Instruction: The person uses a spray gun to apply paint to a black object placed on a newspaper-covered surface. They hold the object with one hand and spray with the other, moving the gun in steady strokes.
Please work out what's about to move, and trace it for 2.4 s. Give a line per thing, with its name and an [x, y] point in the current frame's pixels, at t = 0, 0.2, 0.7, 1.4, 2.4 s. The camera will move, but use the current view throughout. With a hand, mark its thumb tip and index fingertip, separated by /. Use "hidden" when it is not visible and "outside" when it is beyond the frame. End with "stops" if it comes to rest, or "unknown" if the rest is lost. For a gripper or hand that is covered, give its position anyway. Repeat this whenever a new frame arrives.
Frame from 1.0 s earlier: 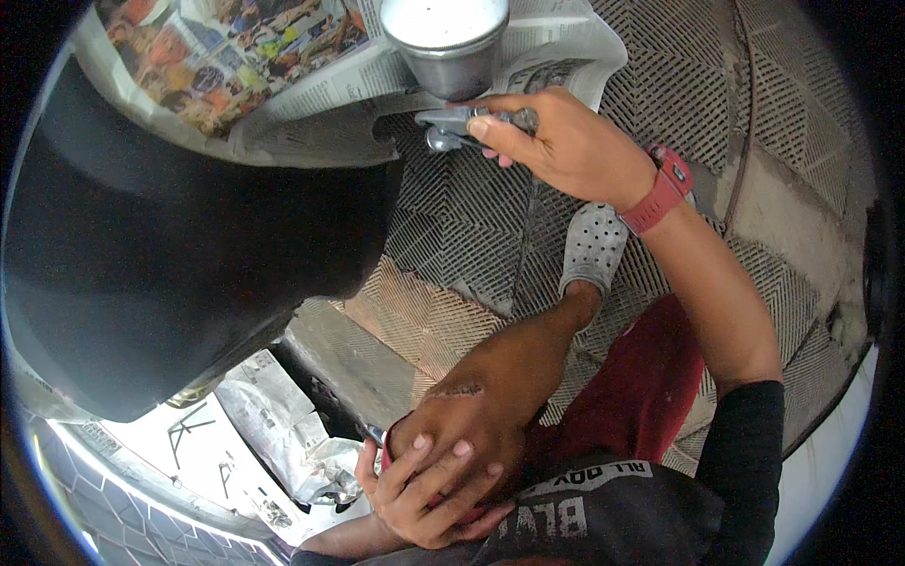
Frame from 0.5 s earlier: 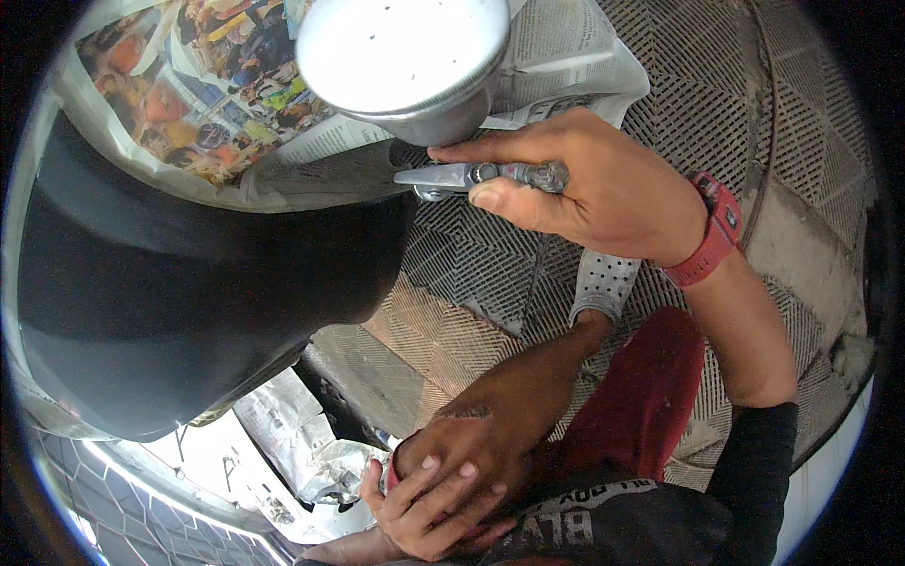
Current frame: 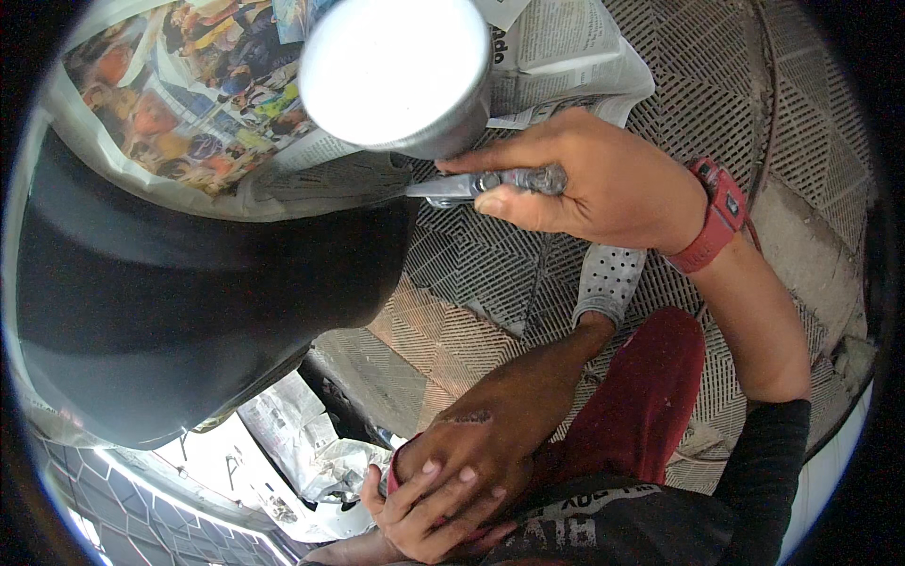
metal spray gun with paint cup: [447, 173] [456, 179] [458, 182] [437, 153] [461, 164]
right hand: [481, 213]/[467, 176] [495, 218]/[478, 179] [493, 219]/[472, 182] [465, 187]/[449, 165] [485, 196]/[482, 173]

